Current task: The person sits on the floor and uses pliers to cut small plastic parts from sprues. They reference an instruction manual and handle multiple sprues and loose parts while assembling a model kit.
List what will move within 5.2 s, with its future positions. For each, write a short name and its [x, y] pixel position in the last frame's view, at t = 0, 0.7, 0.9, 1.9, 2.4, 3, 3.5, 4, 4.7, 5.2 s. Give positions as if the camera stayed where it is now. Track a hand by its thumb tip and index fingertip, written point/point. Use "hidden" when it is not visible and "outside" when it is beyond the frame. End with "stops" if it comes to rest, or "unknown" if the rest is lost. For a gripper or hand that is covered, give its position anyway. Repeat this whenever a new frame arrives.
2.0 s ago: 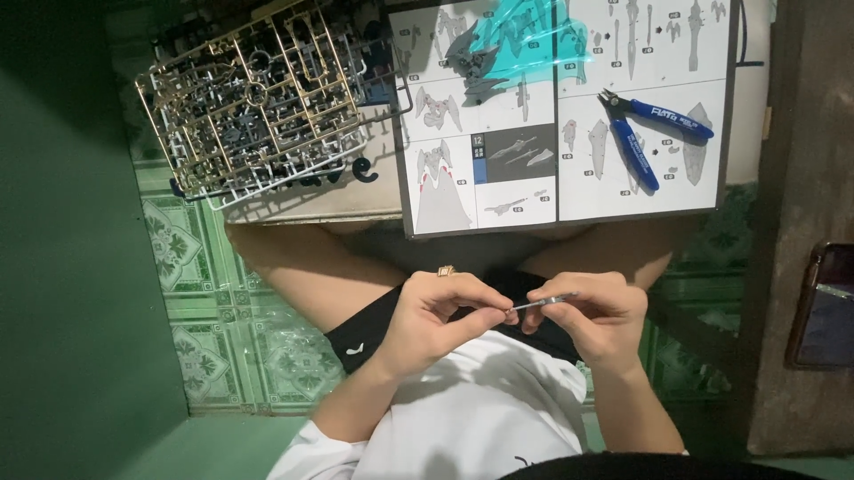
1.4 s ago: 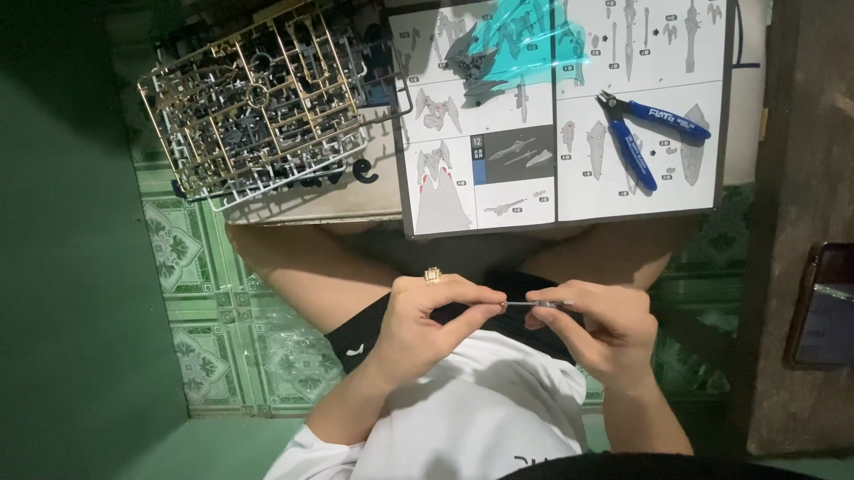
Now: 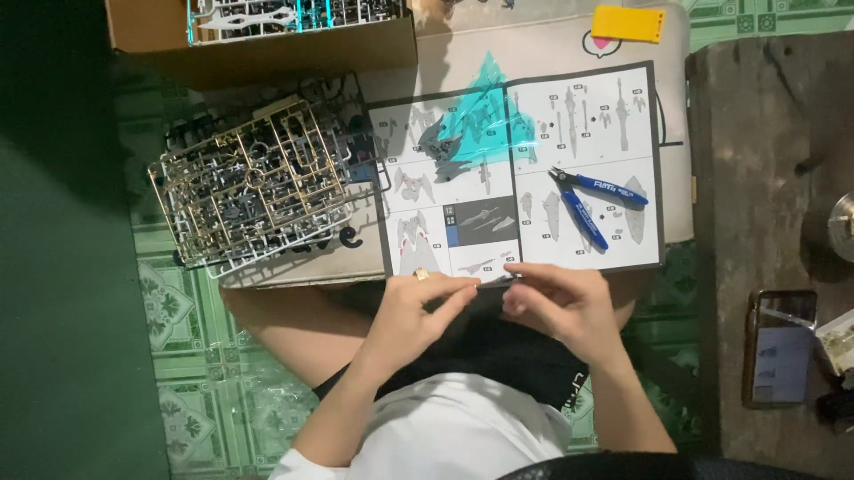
thin gray model weapon part: [502, 279] [463, 226] [464, 229] [471, 227] [470, 227] [473, 224] stops
translucent teal model cape assembly: [478, 123] [506, 109] [597, 19] outside [598, 3] stops
gold sprue: [251, 177] [251, 177] [251, 177] [251, 177] [251, 177] [251, 177] [251, 189] [98, 222] [72, 242] [107, 220]
gray sprue: hidden hidden hidden hidden hidden hidden hidden [253, 185] [239, 173] [252, 161]
left hand: [474, 292]/[481, 286] [446, 244]/[445, 238] [449, 247]/[448, 238] [454, 235]/[458, 224] [456, 240]/[453, 231] [310, 288]/[305, 284] [183, 248]/[174, 244] [44, 316]/[52, 303] [43, 336]/[47, 325] [71, 308]/[80, 298]
right hand: [513, 295]/[504, 273] [544, 110]/[532, 102] [632, 28]/[626, 19] outside [654, 23]/[647, 13] [393, 193]/[390, 172] [311, 211]/[320, 201] [314, 159]/[352, 138] [310, 148]/[344, 128] [326, 135]/[350, 107]

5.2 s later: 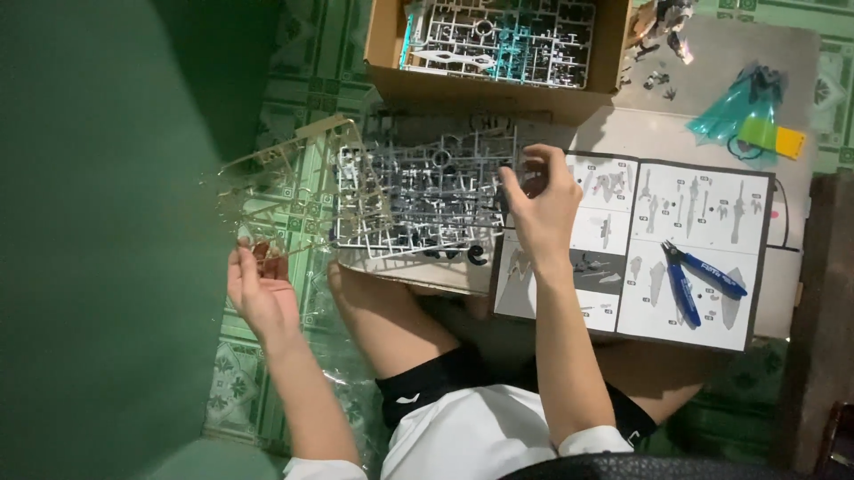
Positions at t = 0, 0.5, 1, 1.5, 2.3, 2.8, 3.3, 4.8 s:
gold sprue: [294, 189] [303, 190] [286, 188] [332, 168] [433, 176] [428, 173] [358, 168] [416, 207]
gray sprue: [438, 173] [422, 180] [442, 172] [475, 231] [583, 301] [610, 304] [576, 321] [566, 307]
left hand: [242, 252]/[247, 246] [242, 252]/[247, 243] [231, 253]/[236, 246] [277, 232]/[278, 225] [371, 196]/[361, 187] [351, 200]/[344, 193] [286, 236]/[281, 216] [353, 270]/[343, 240]
right hand: [502, 168]/[528, 150] [501, 166]/[507, 159] [527, 161]/[517, 156] [588, 234]/[572, 230] [670, 321]/[663, 312] [699, 323]/[686, 312] [665, 327]/[651, 322] [651, 330]/[649, 320]

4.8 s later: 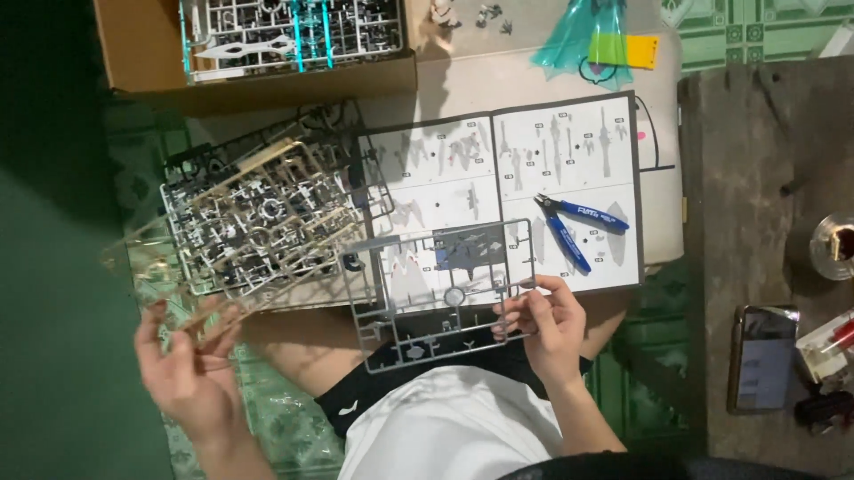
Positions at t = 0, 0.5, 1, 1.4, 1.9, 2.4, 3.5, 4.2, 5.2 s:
gold sprue: [240, 240] [235, 205] [249, 196] stops
gray sprue: [443, 295] [460, 298] [469, 296] [432, 296] [443, 292] [455, 297] [487, 290] [501, 238] [535, 326]
blue-handled cutting pliers: [574, 224] [574, 224] [574, 224] [574, 224] [570, 224] [635, 241] [599, 279] [536, 344] [637, 318]
left hand: [185, 333]/[163, 303] [166, 279]/[154, 253] [165, 261]/[153, 243] [378, 311]/[382, 285] [379, 307]/[390, 285] [389, 314]/[399, 289] [421, 324]/[439, 294] [467, 343]/[477, 328] [419, 353]/[407, 324]
right hand: [532, 295]/[529, 284] [548, 296]/[543, 288] [558, 301]/[554, 293] [516, 306]/[509, 288] [561, 244]/[587, 210] [622, 251]/[618, 234] [586, 284]/[581, 255] [510, 362]/[523, 306] [652, 330]/[617, 285]

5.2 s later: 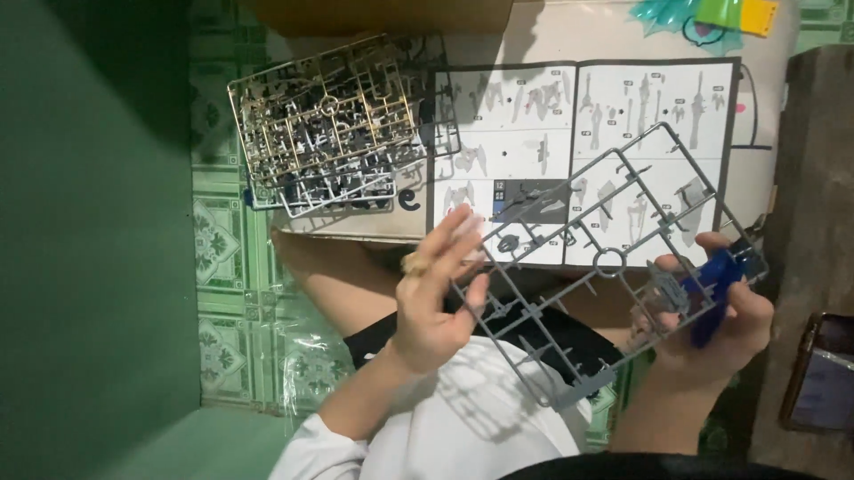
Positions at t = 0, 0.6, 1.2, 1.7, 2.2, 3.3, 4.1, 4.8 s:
gray sprue: [607, 264] [600, 253] [615, 273] [625, 271] [625, 268] [625, 270] [623, 267] [619, 263]
blue-handled cutting pliers: [714, 284] [771, 297] [598, 311] [598, 309] stops
left hand: [478, 274]/[477, 234] [513, 283]/[532, 258] [530, 300]/[553, 277] [534, 304]/[559, 307] [540, 308]/[561, 288] [543, 313]/[562, 287] [540, 314]/[556, 281] [540, 309]/[556, 280]
right hand: [735, 290]/[702, 239] [734, 298]/[805, 241] [591, 321]/[612, 262] [590, 339]/[615, 270] [580, 330]/[603, 272] stops

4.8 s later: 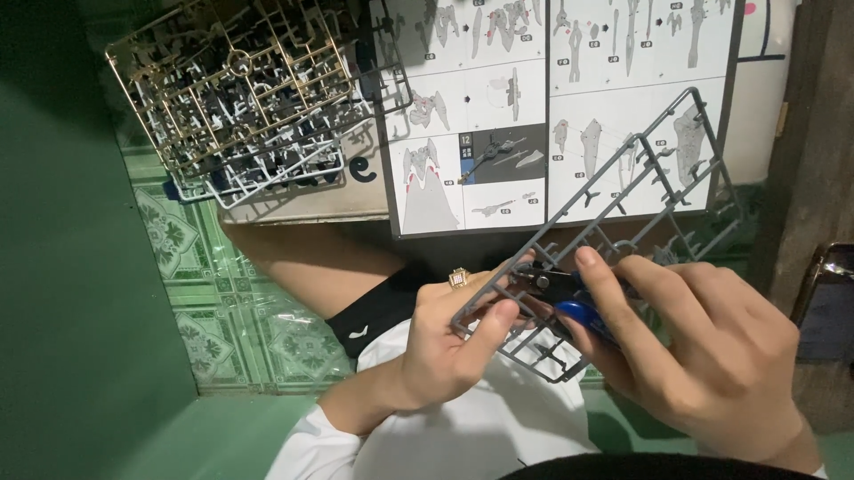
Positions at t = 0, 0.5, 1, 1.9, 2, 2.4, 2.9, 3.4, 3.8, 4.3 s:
gray sprue: [603, 237] [601, 234] [585, 214] [536, 170] [515, 154] [454, 160] [452, 199] [459, 218] [457, 238] [434, 169]
blue-handled cutting pliers: [572, 297] [570, 297] [622, 293] [754, 55] outside [608, 279] [586, 280] [574, 280] [574, 282] [572, 254]
left hand: [512, 302]/[530, 262] [511, 304]/[526, 265] [502, 275]/[519, 235] [552, 276]/[570, 286] [533, 262]/[535, 257] [538, 249]/[556, 229] [542, 258]/[539, 215] [539, 266]/[538, 221] [540, 263]/[540, 224] [526, 227]/[531, 192]
right hand: [559, 318]/[583, 254] [553, 320]/[577, 256] [607, 299]/[636, 232] [678, 59]/outside [796, 112]/outside [583, 271]/[637, 226] [563, 279]/[595, 239] [555, 279]/[588, 239] [556, 279]/[583, 242] [552, 249]/[583, 214]

